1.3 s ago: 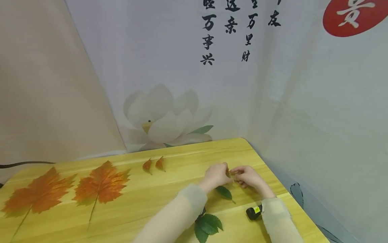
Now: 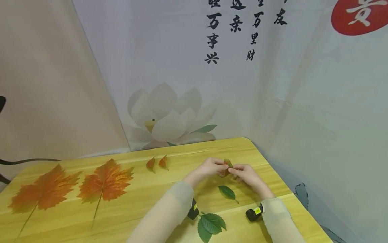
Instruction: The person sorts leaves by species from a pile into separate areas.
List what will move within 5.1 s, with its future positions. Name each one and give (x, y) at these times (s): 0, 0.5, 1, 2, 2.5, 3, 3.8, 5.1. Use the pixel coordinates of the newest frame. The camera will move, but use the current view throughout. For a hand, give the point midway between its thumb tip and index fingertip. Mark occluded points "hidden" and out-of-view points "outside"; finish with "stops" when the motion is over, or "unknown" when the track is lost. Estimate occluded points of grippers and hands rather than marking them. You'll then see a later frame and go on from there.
small orange leaf: (227, 165) (224, 163) (217, 159) (208, 157) (202, 154) (197, 153) (183, 154) (185, 158)
small orange leaf: (229, 166) (228, 169) (229, 169) (232, 171) (232, 170) (231, 177) (228, 177) (228, 177)
left hand: (225, 168) (220, 163) (213, 160) (204, 153) (198, 149) (192, 147) (180, 147) (181, 154)

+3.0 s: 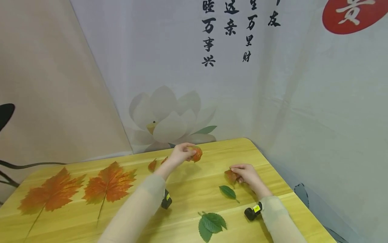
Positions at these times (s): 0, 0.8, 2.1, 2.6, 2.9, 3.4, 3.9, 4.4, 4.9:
small orange leaf: (196, 154) (183, 154) (186, 159) (183, 161) (183, 161) (183, 162) stops
small orange leaf: (230, 176) (228, 176) (227, 176) (227, 175) (227, 175) (226, 174) (212, 160) (202, 152) (196, 154)
left hand: (192, 148) (180, 149) (181, 155) (179, 159) (181, 163) stops
right hand: (227, 168) (225, 172) (225, 171) (225, 172) (225, 172) (224, 170) (209, 157) (200, 149) (194, 151)

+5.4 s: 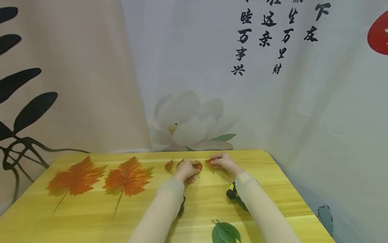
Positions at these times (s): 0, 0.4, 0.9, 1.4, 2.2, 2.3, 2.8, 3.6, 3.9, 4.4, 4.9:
green serrated leaf: (226, 233) (226, 233) (226, 233) (226, 233) (226, 233) (226, 233) (227, 234) (227, 233) (227, 232) (228, 228) (219, 220)
left hand: (196, 166) (196, 166) (196, 166) (196, 162) (215, 195) (218, 206) (223, 225) (223, 231) (223, 229) (224, 224) (220, 219)
right hand: (208, 160) (206, 162) (205, 163) (207, 158) (231, 187) (232, 194) (239, 198) (240, 201) (238, 198) (237, 195) (237, 201)

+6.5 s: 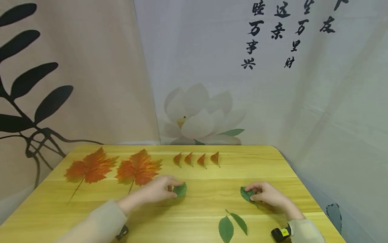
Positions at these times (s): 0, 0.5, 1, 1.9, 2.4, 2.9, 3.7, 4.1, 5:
green serrated leaf: (247, 194) (247, 194) (247, 195) (233, 179) (217, 177) (200, 181) (185, 193) stops
green serrated leaf: (180, 190) (168, 189) stops
left hand: (177, 189) (165, 189) (164, 192) (165, 193) (166, 194) (166, 194) (166, 193) (166, 193) (166, 187)
right hand: (243, 194) (243, 194) (244, 193) (229, 178) (213, 177) (196, 180) (180, 191) (180, 193) (180, 189)

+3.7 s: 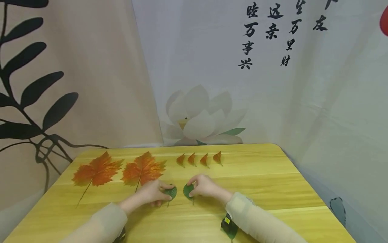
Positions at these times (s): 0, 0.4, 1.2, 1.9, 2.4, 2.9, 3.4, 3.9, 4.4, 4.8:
green serrated leaf: (172, 192) (172, 192) (172, 189) (175, 188) stops
green serrated leaf: (231, 231) (231, 231) (231, 231) (231, 231) (231, 231) (234, 222) (229, 222) (223, 217) stops
green serrated leaf: (243, 217) (243, 217) (243, 217) (243, 217) (243, 217) (248, 217) (248, 213) (247, 208) stops
left hand: (170, 192) (171, 192) (170, 186) (189, 192) (217, 212) (235, 227) (228, 227) (223, 222) (222, 218) (218, 220)
right hand: (184, 190) (184, 192) (184, 187) (213, 184) (234, 202) (241, 215) (245, 209) (246, 204) (243, 207) (243, 207)

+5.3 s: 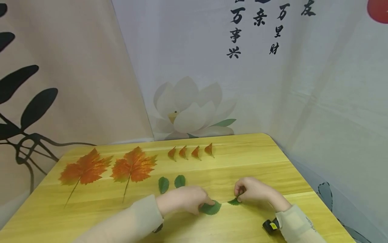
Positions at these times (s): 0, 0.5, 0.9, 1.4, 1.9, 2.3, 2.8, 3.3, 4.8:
green serrated leaf: (210, 208) (214, 206) (212, 203) (209, 193) (201, 182) (200, 181) (198, 180) stops
left hand: (203, 209) (208, 207) (209, 206) (209, 189) (199, 180) (198, 180) (197, 177) (195, 180) (194, 185)
right hand: (234, 197) (232, 198) (230, 195) (228, 190) (229, 191) (232, 193) (229, 192) (229, 194) (225, 199)

